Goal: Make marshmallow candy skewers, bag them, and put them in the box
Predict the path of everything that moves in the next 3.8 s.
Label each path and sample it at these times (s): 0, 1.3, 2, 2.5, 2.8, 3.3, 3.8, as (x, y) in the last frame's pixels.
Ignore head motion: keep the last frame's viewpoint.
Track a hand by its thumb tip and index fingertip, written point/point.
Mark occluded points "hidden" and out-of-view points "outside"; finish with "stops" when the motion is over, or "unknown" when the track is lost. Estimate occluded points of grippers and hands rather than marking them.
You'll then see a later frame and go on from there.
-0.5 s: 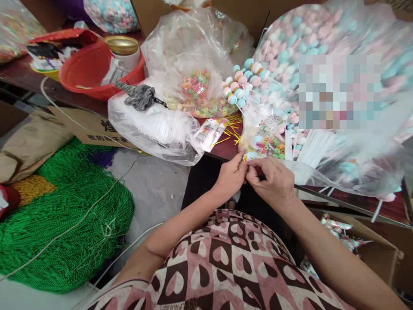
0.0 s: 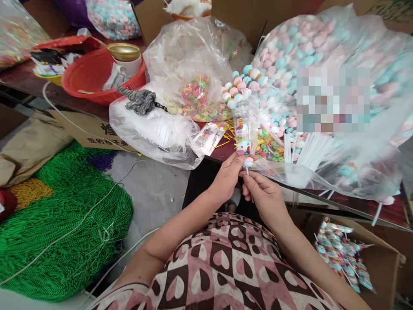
marshmallow skewer in clear wrapper: (245, 150) (234, 143) (240, 147) (245, 147) (248, 152) (246, 156) (253, 156)
left hand: (244, 151)/(253, 155) (249, 169)/(247, 173) (250, 164)/(250, 165) (254, 160)/(255, 154) (254, 161)/(250, 163) (253, 165)/(246, 166) (255, 165)/(249, 162)
right hand: (244, 177)/(237, 175) (255, 175)/(249, 166) (256, 177)/(249, 164) (252, 179)/(251, 163) (262, 168)/(257, 160) (258, 166)/(252, 166) unknown

